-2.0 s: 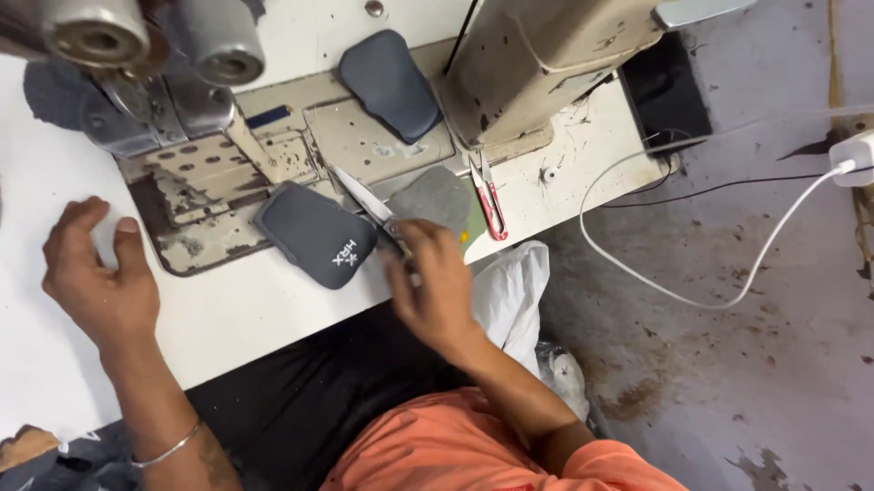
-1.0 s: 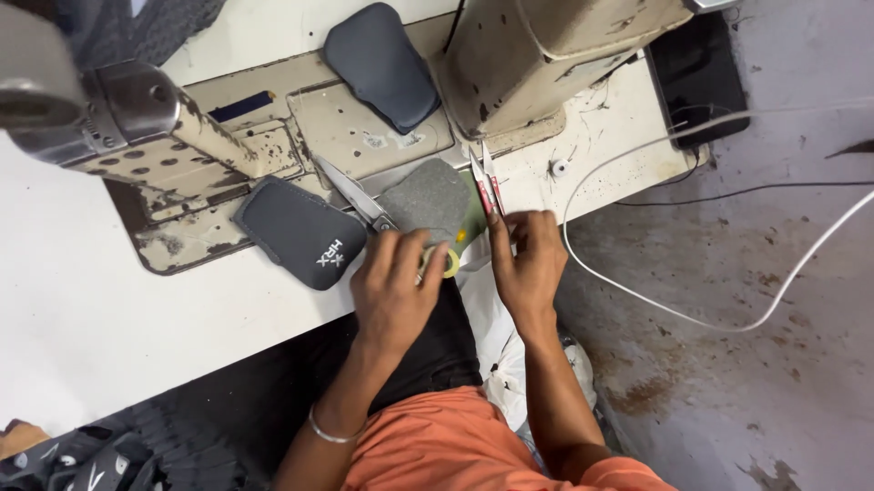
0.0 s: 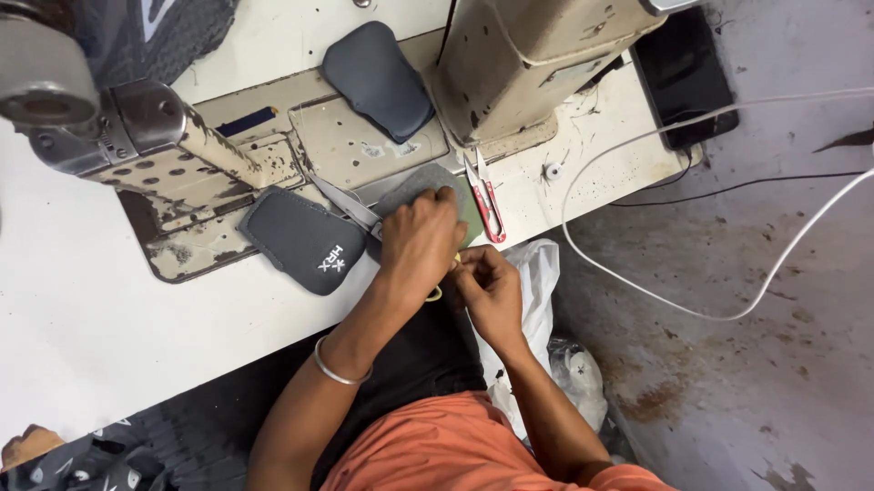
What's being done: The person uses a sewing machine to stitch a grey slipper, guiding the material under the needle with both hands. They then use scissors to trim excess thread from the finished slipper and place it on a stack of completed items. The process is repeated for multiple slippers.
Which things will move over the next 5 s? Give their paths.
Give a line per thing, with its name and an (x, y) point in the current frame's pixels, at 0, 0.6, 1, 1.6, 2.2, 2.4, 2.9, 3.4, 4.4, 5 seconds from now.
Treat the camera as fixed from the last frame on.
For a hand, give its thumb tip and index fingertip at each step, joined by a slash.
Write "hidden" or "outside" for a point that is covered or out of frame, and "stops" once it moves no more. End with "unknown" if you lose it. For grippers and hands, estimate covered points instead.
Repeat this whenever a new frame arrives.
large scissors with yellow-green handles: (376, 228) (378, 230) (382, 230) (394, 235) (410, 216) (411, 215) (400, 219) (392, 213) (390, 198) (377, 181)
red thread snips: (485, 200) (485, 200) (485, 200) (485, 200) (485, 200) (485, 200) (485, 200) (491, 194) (449, 187) (464, 184)
flat grey-green pad: (430, 184) (430, 184) (430, 184) (430, 184) (430, 184) (430, 184) (430, 184) (430, 184) (430, 184) (434, 207)
left hand: (458, 219)/(443, 210) (455, 228)/(440, 217) (460, 234)/(449, 233) (402, 221)/(403, 210) (395, 250)/(377, 225) (402, 252)/(383, 227) (405, 252)/(382, 218) (439, 244)/(409, 206) (427, 237)/(408, 205) (457, 218)/(435, 183)
right hand: (457, 268)/(456, 265) (456, 264)/(457, 248) (458, 260)/(459, 244) (451, 266)/(449, 268) (466, 253)/(461, 253) (466, 253)/(461, 252) (459, 250)/(459, 249) (490, 218)/(505, 214) (455, 212)/(473, 190) (465, 211)/(480, 205)

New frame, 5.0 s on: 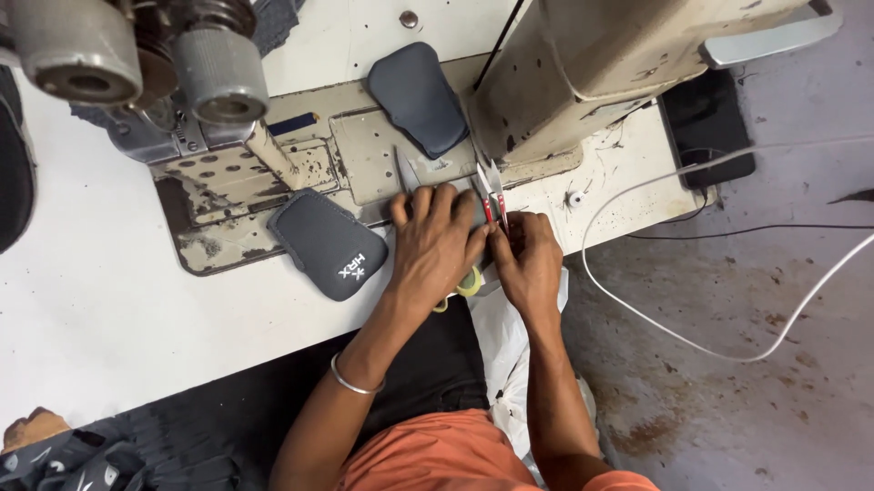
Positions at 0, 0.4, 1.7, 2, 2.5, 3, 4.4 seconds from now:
large scissors with yellow-green handles: (412, 188) (420, 183) (421, 186) (432, 210) (424, 183) (423, 180) (395, 263)
red thread snips: (493, 200) (495, 206) (499, 206) (502, 211) (499, 209) (499, 207) (453, 261)
flat grey-green pad: (471, 218) (476, 226) (480, 245) (479, 261) (479, 263) (474, 257) (471, 243)
left hand: (486, 232)/(468, 196) (483, 230)/(472, 203) (478, 240)/(472, 216) (457, 263)/(475, 226) (485, 235)/(478, 201) (481, 231)/(479, 203) (266, 318)/(252, 299)
right hand: (492, 226)/(506, 222) (488, 229)/(507, 211) (493, 229)/(511, 213) (495, 234)/(514, 216) (495, 234)/(513, 218) (493, 231)/(512, 219) (467, 304)/(478, 289)

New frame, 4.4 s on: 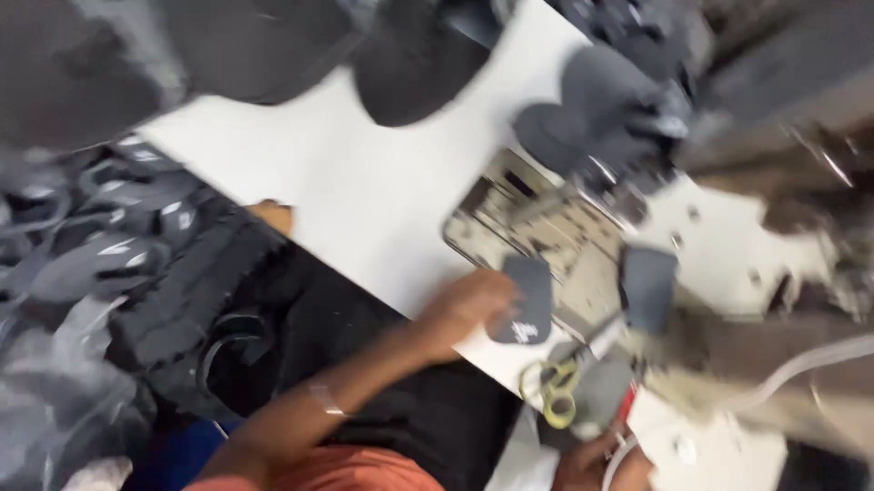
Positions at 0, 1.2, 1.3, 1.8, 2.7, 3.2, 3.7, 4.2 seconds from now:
large scissors with yellow-green handles: (579, 360) (613, 383) (616, 381) (619, 366) (627, 404) (611, 390) stops
red thread snips: (627, 402) (666, 416) (668, 420) (672, 414) (685, 420) (683, 417) (688, 418) (671, 418)
grey padded HRX shoe tongue: (647, 286) (647, 286) (647, 286) (667, 297) (669, 320) stops
left hand: (491, 305)/(502, 289) (578, 452)/(618, 420) (581, 446)/(617, 418) (598, 384)/(614, 373) (592, 432)/(612, 421) (585, 437)/(615, 418) (591, 469)/(609, 400) (580, 461)/(606, 397)
right hand: (610, 436)/(623, 435) (624, 457)/(649, 438) (620, 454)/(643, 437) (629, 441)/(647, 436) (630, 437)/(661, 419) (623, 438)/(656, 410) (627, 437)/(666, 428) (659, 438)/(680, 431)

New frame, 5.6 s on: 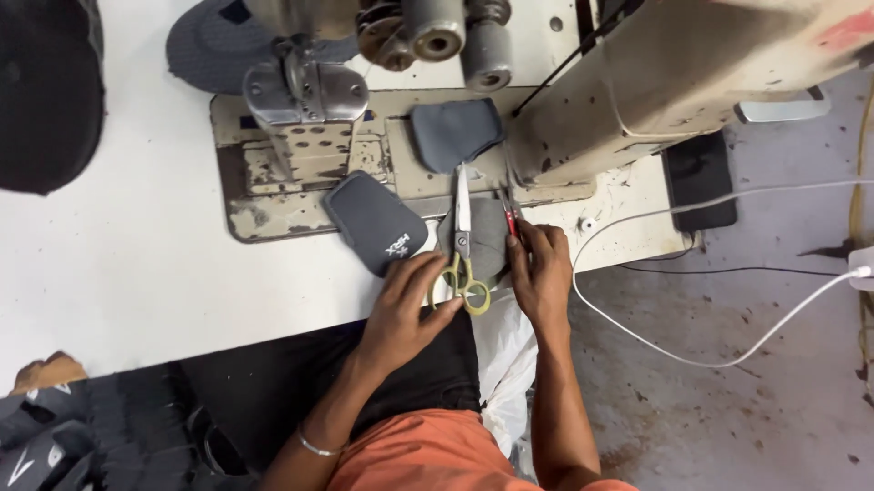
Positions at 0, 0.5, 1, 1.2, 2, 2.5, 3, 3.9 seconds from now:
grey padded HRX shoe tongue: (376, 222) (376, 222) (376, 235) (361, 249) (368, 230) (428, 294) (437, 293) (404, 257)
grey shoe upper with black lining: hidden hidden hidden hidden outside (198, 279) (177, 293) (293, 287)
left hand: (461, 305)/(446, 257) (414, 277)/(392, 236) (368, 286)/(348, 259) (290, 305)/(275, 278) (112, 314)/outside (242, 371)/(220, 312) (216, 376)/(213, 326) (235, 303)/(248, 273)
right hand: (514, 239)/(522, 221) (518, 246)/(536, 228) (382, 257)/(389, 227) (367, 256)/(375, 228) (356, 249)/(375, 219) (427, 299)/(435, 271) (453, 296)/(453, 273) (410, 255)/(405, 226)

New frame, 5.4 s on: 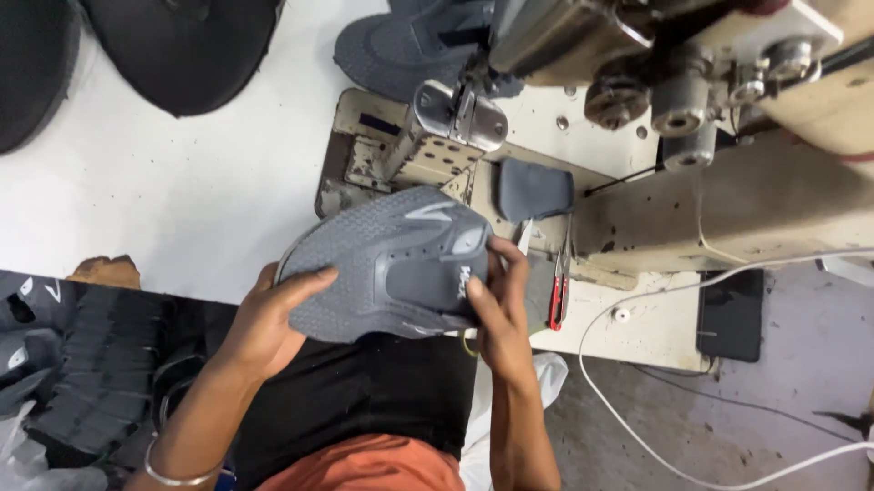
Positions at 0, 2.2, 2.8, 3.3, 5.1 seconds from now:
grey padded HRX shoe tongue: (437, 284) (523, 104) (518, 83) (514, 93) hidden
grey shoe upper with black lining: (386, 267) (456, 116) (449, 97) (449, 103) outside
left hand: (323, 275)/(342, 255) (444, 113)/(429, 104) (438, 92)/(419, 101) (434, 74)/(426, 83) (384, 103)/(338, 43)

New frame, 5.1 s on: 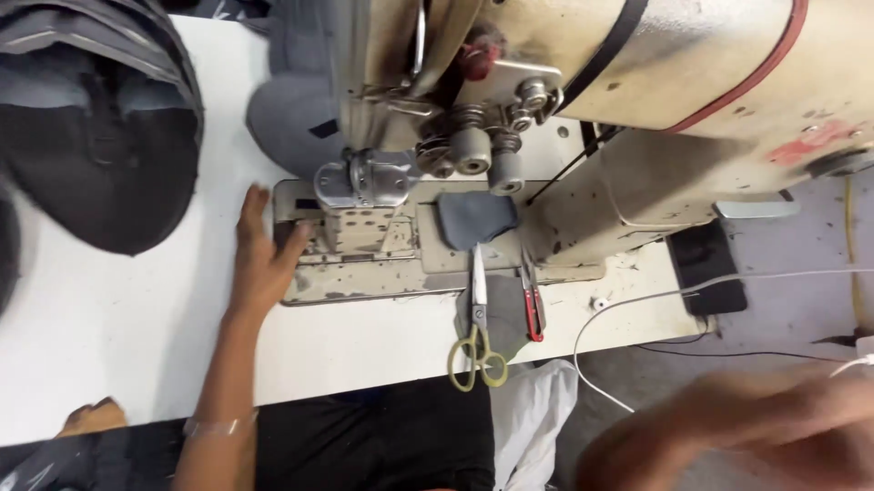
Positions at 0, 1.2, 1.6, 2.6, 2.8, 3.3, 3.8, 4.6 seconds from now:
grey padded HRX shoe tongue: (477, 218) (434, 344) (506, 387) (380, 349) (379, 348) (381, 349) (414, 341) (393, 225)
grey shoe upper with black lining: hidden (211, 354) (249, 372) (297, 367) (301, 363) (320, 357) (346, 334) (333, 243)
left hand: (305, 222)/(254, 187) (293, 455)/(258, 371) (209, 477)/(237, 408) (247, 411)/(283, 365) (255, 403)/(294, 362) (259, 388)/(282, 358) (267, 351)/(296, 322) (274, 216)/(281, 222)

